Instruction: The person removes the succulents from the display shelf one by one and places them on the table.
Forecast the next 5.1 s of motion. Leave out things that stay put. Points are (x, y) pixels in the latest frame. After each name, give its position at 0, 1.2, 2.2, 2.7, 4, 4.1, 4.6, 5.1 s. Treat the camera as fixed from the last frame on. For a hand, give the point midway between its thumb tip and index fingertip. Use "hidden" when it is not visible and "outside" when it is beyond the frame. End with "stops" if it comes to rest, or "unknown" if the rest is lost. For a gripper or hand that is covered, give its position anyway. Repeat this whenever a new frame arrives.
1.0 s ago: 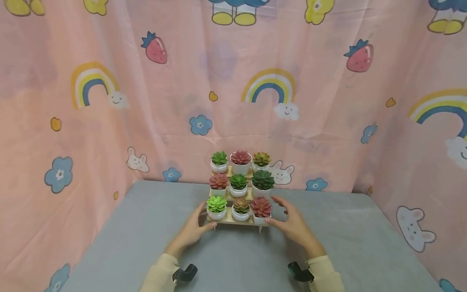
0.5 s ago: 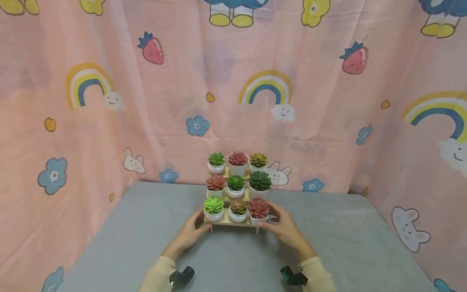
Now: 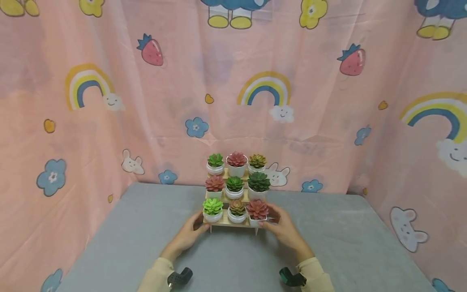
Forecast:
red succulent in square white pot: (258, 213) (282, 207) (283, 217) stops
right hand: (266, 211) (291, 205) (293, 217) (298, 206) (250, 210) (248, 211) stops

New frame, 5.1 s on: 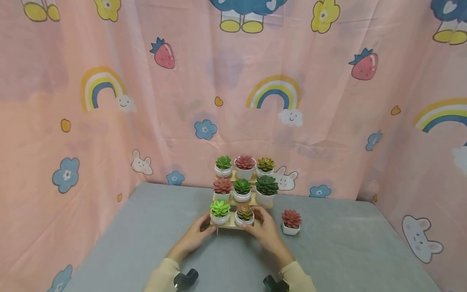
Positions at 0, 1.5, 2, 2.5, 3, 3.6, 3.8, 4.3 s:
brown succulent in round white pot: (244, 215) (254, 220) (269, 218) (288, 214) (302, 211) (317, 211) (317, 214) (317, 220)
right hand: (252, 215) (260, 217) (275, 214) (294, 211) (309, 208) (323, 209) (323, 213) (324, 219)

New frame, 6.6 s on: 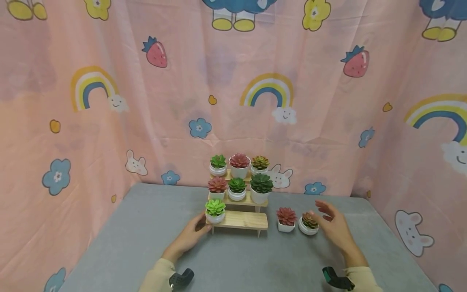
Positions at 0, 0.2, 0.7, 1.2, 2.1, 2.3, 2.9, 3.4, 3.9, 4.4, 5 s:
lime green succulent in round white pot: (215, 211) (215, 211) (215, 211) (215, 211) (215, 211) (215, 211) (217, 212) (224, 216) (239, 217) (269, 214) (295, 209)
right hand: (317, 204) (310, 204) (282, 213) (253, 217) (225, 211) (223, 211) (224, 212) (230, 215) (245, 216) (274, 212) (300, 207)

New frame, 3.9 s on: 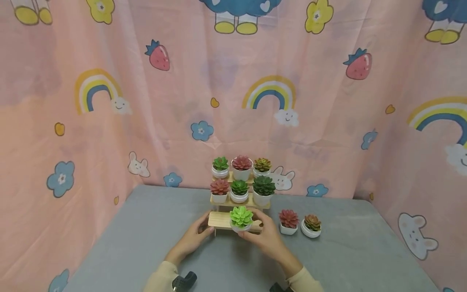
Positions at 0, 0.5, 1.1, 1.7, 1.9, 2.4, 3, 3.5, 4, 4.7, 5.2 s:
lime green succulent in round white pot: (242, 219) (272, 216) (298, 211) (322, 210) (327, 212) (334, 216) (337, 222) (336, 226) stops
right hand: (247, 218) (277, 215) (302, 209) (326, 209) (331, 211) (337, 215) (341, 222) (340, 225) (339, 226) (342, 225) (344, 211)

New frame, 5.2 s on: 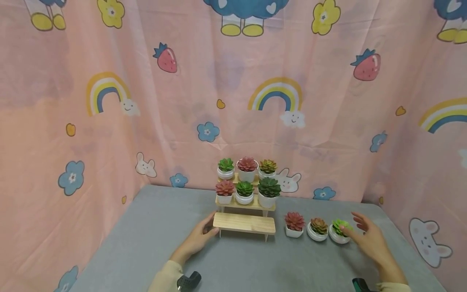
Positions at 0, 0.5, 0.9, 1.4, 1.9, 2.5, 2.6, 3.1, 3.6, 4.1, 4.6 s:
dark green succulent in tall white pot: (269, 192) (269, 192) (269, 192) (269, 192) (269, 192) (269, 192) (269, 192) (270, 193) (283, 200) (294, 213) (299, 226)
right hand: (351, 215) (338, 213) (327, 212) (302, 204) (283, 193) (279, 190) (278, 190) (279, 190) (289, 196) (303, 208) (308, 222)

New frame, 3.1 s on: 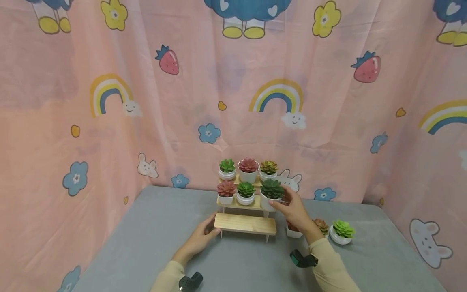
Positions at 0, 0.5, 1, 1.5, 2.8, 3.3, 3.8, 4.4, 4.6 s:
dark green succulent in tall white pot: (271, 194) (284, 201) (295, 214) (300, 227) (300, 245) stops
right hand: (280, 191) (290, 197) (304, 209) (308, 222) (310, 240) (311, 242) (310, 240) (317, 233) (319, 230)

